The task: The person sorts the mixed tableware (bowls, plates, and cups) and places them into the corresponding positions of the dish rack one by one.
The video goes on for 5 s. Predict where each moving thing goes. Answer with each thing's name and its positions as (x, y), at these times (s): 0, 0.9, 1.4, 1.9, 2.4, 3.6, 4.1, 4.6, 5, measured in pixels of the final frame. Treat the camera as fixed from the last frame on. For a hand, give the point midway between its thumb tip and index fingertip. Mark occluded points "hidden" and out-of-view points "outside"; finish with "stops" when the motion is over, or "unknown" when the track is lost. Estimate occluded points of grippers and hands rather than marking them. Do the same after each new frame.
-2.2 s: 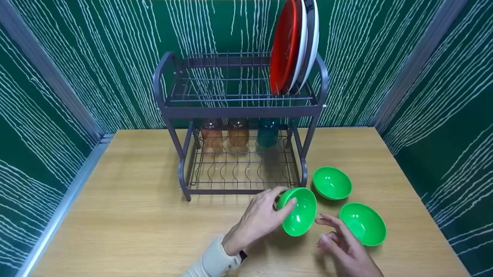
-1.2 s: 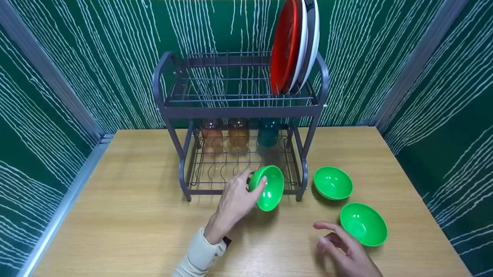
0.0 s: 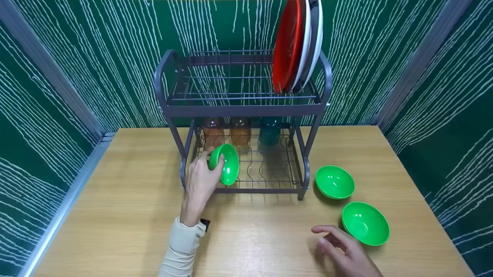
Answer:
left hand: (228, 153) (228, 155) (234, 154) (236, 153) (237, 155) (231, 152) (230, 147) (241, 153) (257, 162)
right hand: (324, 232) (323, 233) (322, 234) (324, 233) (343, 218) (394, 208) (396, 211) (397, 215) (396, 218)

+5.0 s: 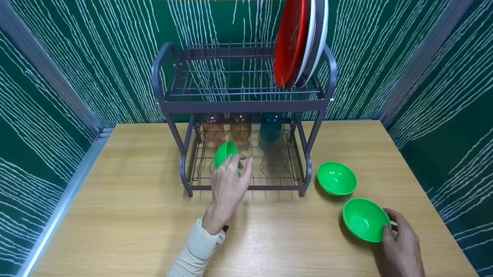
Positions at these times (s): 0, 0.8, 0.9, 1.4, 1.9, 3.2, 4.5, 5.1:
green plastic bowl: (366, 220) (353, 221) (350, 222) (336, 225) (325, 229) (320, 226) (296, 203) (280, 186)
left hand: (259, 158) (287, 181) (290, 184) (297, 195) (307, 205) (318, 214) (300, 186) (284, 170)
right hand: (398, 214) (382, 215) (378, 214) (362, 215) (350, 218) (343, 216) (337, 217) (336, 220)

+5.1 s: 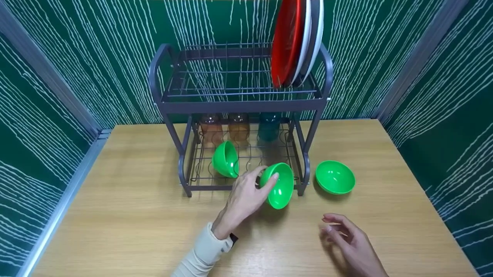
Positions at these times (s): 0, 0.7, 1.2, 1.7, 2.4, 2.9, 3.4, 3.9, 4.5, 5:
green plastic bowl: (278, 185) (266, 172) (254, 160) (248, 154) (245, 155) (243, 156) stops
left hand: (283, 170) (272, 159) (261, 148) (257, 141) (256, 144) (257, 151) (255, 152) (251, 152) (251, 146) (252, 154)
right hand: (335, 219) (334, 218) (334, 219) (334, 219) (336, 213) (356, 196) (363, 183) (363, 176) (359, 169) (357, 170)

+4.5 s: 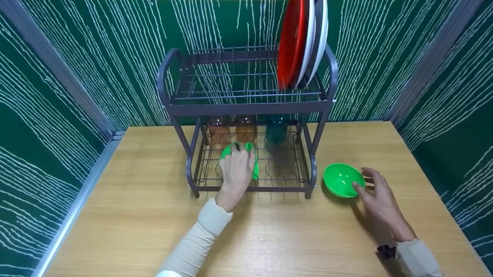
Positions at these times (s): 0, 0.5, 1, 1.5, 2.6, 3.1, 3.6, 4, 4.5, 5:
green plastic bowl: (344, 181) (343, 181) (343, 181) (344, 184) (332, 208) (319, 217) (305, 223) (301, 222) (300, 221) (295, 221)
left hand: (257, 148) (257, 156) (265, 172) (279, 194) (288, 208) (293, 214) (300, 215) (295, 211) (294, 210) (291, 207)
right hand: (368, 173) (367, 174) (368, 176) (369, 179) (357, 196) (342, 202) (327, 207) (323, 206) (319, 207) (315, 209)

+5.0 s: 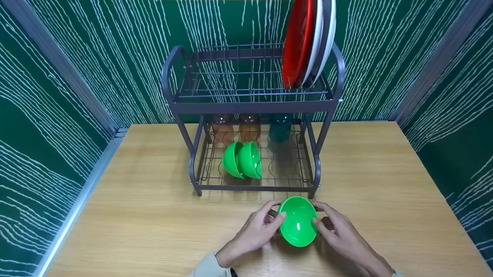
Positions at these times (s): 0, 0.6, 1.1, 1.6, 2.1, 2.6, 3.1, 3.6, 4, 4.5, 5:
green plastic bowl: (298, 222) (284, 210) (274, 195) (271, 182) (270, 170) (269, 162) stops
left hand: (295, 207) (288, 194) (281, 182) (278, 169) (280, 158) (281, 152) (283, 148) (284, 147) (282, 149) (282, 151) (279, 153)
right hand: (319, 209) (317, 209) (315, 212) (313, 216) (311, 218) (311, 219) (311, 220) (310, 222) stops

